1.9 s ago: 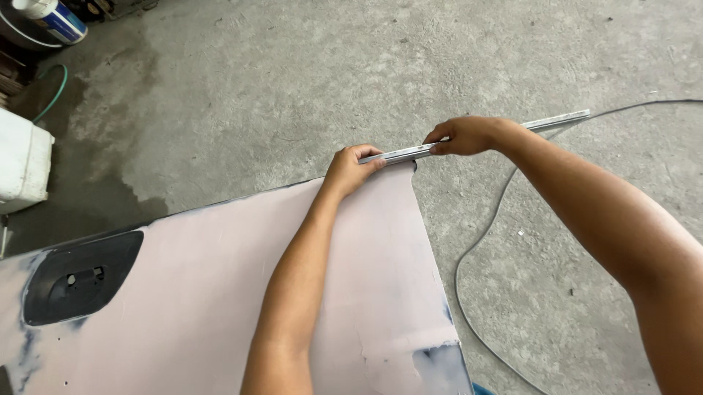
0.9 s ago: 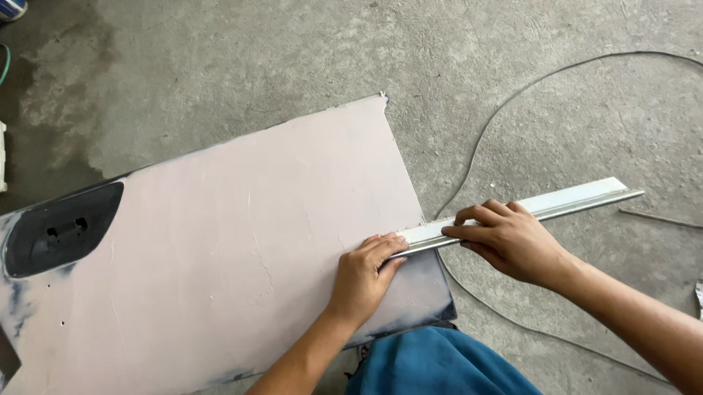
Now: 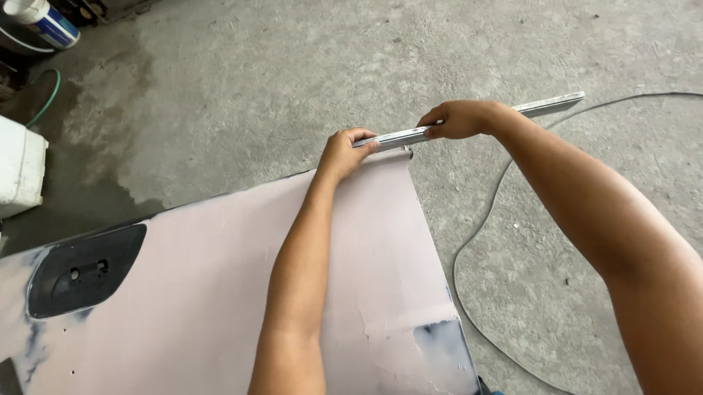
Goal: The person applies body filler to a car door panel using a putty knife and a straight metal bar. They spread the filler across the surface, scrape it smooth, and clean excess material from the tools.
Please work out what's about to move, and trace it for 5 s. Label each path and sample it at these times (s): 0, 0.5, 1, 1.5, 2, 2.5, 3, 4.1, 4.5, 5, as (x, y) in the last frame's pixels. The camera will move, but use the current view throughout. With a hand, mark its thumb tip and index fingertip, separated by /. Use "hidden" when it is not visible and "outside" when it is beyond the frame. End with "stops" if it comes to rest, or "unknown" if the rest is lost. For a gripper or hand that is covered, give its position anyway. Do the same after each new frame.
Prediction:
long straight metal bar: (470, 122) (467, 127) (486, 202) (535, 323) outside outside outside outside outside outside
left hand: (379, 145)/(377, 138) (382, 152)/(380, 146) (390, 228)/(389, 218) (416, 352)/(419, 336) outside outside outside outside outside outside
right hand: (424, 136)/(419, 130) (427, 144)/(422, 141) (443, 218)/(434, 209) (483, 340)/(460, 318) outside outside outside outside outside outside

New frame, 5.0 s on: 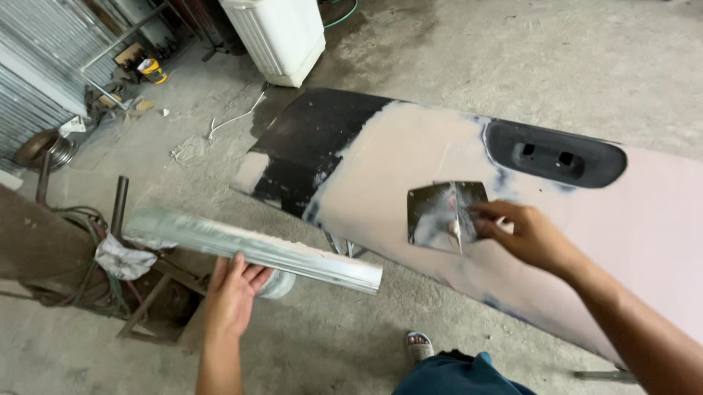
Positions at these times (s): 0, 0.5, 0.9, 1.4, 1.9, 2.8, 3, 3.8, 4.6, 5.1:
long straight metal bar: (253, 250) (318, 161) (333, 142) (372, 169) (399, 195) (392, 190) (388, 180) (394, 137) (386, 128) (397, 119)
square metal putty scraper: (435, 216) (435, 216) (435, 216) (435, 216) (435, 216) (435, 216) (435, 216) (604, 210) (509, 177) (488, 135)
square metal putty scraper: (472, 208) (472, 208) (472, 208) (472, 208) (486, 224) (477, 224) (481, 223) (475, 204) stops
left hand: (239, 254)/(243, 237) (301, 145)/(313, 139) (335, 113)/(346, 120) (390, 140)/(397, 155) (419, 171)/(433, 189) (406, 165)/(426, 184) (402, 158)/(421, 177) (398, 100)/(408, 109) (403, 99)/(409, 112) (405, 98)/(413, 111)
right hand: (483, 228)/(473, 209) (468, 197)/(482, 179) (449, 205)/(455, 178) (455, 202)/(463, 180) (479, 191)/(471, 179) (497, 200)/(490, 194) (504, 200)/(497, 190) (615, 235)/(636, 199) (520, 167)/(536, 149) (494, 123)/(500, 114)

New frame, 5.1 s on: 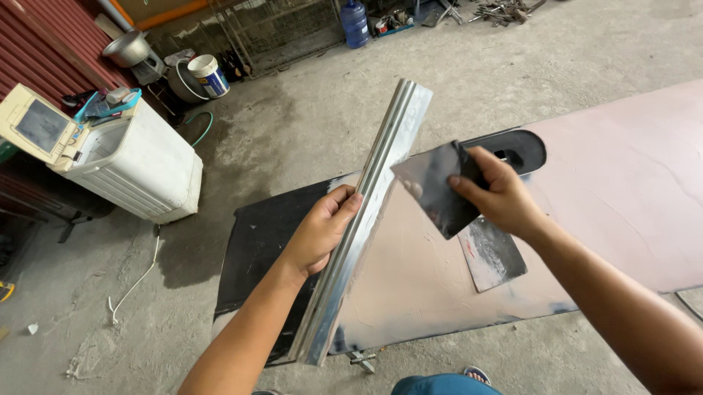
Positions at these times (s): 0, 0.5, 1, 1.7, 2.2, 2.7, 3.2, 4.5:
long straight metal bar: (361, 219) (355, 205) (340, 184) (355, 203) (323, 178) (266, 164) (244, 166) (290, 175)
square metal putty scraper: (442, 189) (387, 302) (420, 229) (412, 228) (403, 301) (410, 316) (405, 332) (401, 319)
left hand: (359, 197)/(370, 204) (350, 185)/(361, 193) (329, 171)/(341, 178) (351, 184)/(360, 195) (306, 171)/(319, 181) (251, 153)/(279, 151) (233, 155)/(250, 149) (281, 180)/(305, 176)
right hand: (451, 181)/(448, 170) (398, 296)/(390, 286) (440, 223)/(435, 206) (425, 224)/(418, 210) (413, 293)/(404, 276) (418, 298)/(404, 299) (410, 319)/(401, 325) (404, 305)/(400, 317)

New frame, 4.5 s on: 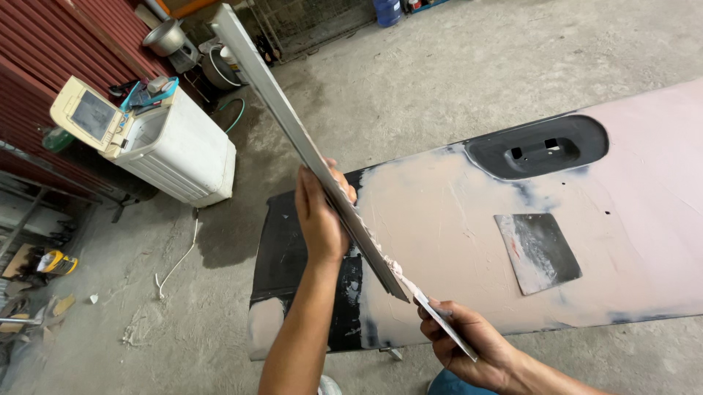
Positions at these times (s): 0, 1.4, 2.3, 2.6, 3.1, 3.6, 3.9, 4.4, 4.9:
long straight metal bar: (319, 167) (383, 209) (358, 295) (367, 301) (352, 286) (346, 259) (338, 257) (326, 219) (326, 219)
square metal putty scraper: (434, 314) (438, 248) (422, 201) (403, 180) (364, 368) (502, 318) (532, 354) (572, 379) outside
square metal putty scraper: (537, 252) (537, 252) (537, 252) (537, 252) (537, 252) (537, 252) (537, 252) (537, 252) (464, 266)
left hand: (309, 173)/(333, 167) (376, 214)/(388, 219) (350, 257)/(371, 263) (359, 268)/(380, 277) (341, 249)/(357, 250) (340, 222)/(342, 220) (339, 222)/(332, 215) (445, 251)/(469, 214) (448, 258)/(456, 227)
right hand: (435, 299)/(431, 311) (440, 241)/(422, 242) (432, 192)/(425, 166) (411, 168)/(402, 150) (379, 347)/(369, 326) (519, 315)/(517, 289) (556, 354)/(556, 324) (593, 382)/(581, 364) outside

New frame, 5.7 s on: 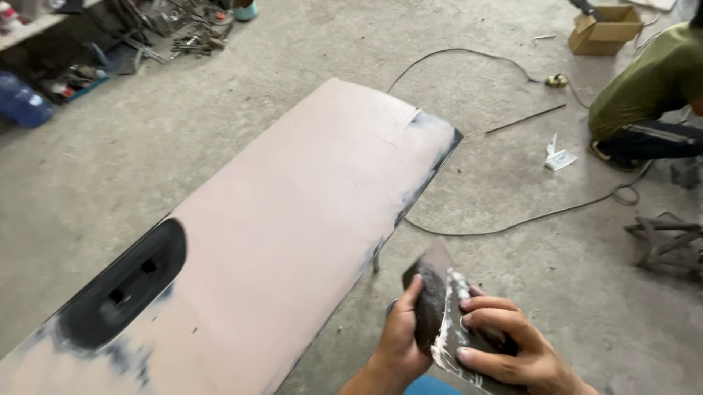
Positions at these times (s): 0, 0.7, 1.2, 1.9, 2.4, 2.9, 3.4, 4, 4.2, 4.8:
square metal putty scraper: (472, 335) (492, 121) (457, 99) (499, 97) (436, 80) (458, 88) (504, 101) (429, 90) (463, 82) (399, 85)
square metal putty scraper: (432, 294) (370, 160) (428, 111) (497, 88) (453, 117) (447, 122) (454, 92) (453, 96) (477, 92) (431, 120)
left hand: (419, 277)/(453, 281) (335, 186)/(345, 186) (394, 151)/(389, 162) (472, 99)/(472, 106) (418, 160)/(424, 152) (416, 159)/(422, 156) (426, 134)/(428, 128) (423, 142)/(422, 142) (449, 117)/(455, 124) (399, 160)/(396, 163)
right hand: (475, 373)/(464, 353) (510, 137)/(482, 122) (476, 111)/(452, 105) (495, 90)/(475, 90) (449, 80)/(427, 82) (469, 96)/(446, 107) (515, 105)/(493, 104) (438, 96)/(422, 81) (464, 76)/(449, 69) (408, 93)/(396, 77)

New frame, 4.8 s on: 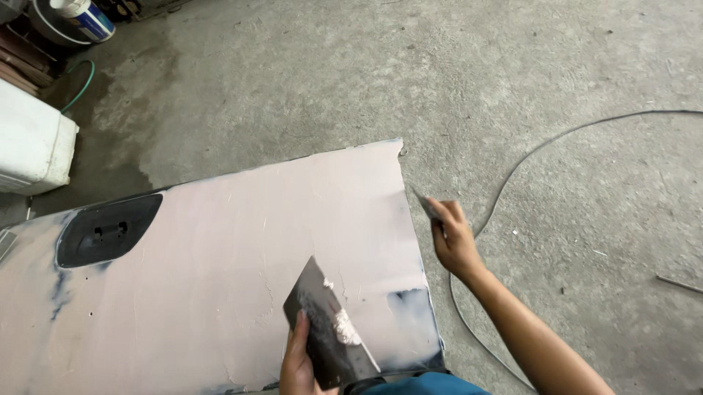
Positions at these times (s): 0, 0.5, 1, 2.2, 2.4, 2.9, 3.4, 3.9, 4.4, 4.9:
square metal putty scraper: (428, 207) (441, 175) (531, 316) outside outside (326, 389) outside (242, 391) outside (247, 393)
square metal putty scraper: (328, 326) (319, 341) (441, 352) outside (84, 393) (95, 352) (88, 355) (81, 353) (78, 350) (83, 345)
left hand: (301, 314)/(318, 303) (294, 335)/(303, 329) (421, 311)/(438, 306) outside outside/(88, 361) (54, 348)/(102, 321) (51, 347)/(99, 323) (42, 349)/(93, 323) (36, 346)/(90, 320) (48, 340)/(95, 316)
right hand: (435, 223)/(429, 197) (444, 184)/(440, 160) (515, 290)/(509, 276) outside outside outside/(327, 376) outside/(179, 394) outside/(238, 374) outside outside/(240, 385)

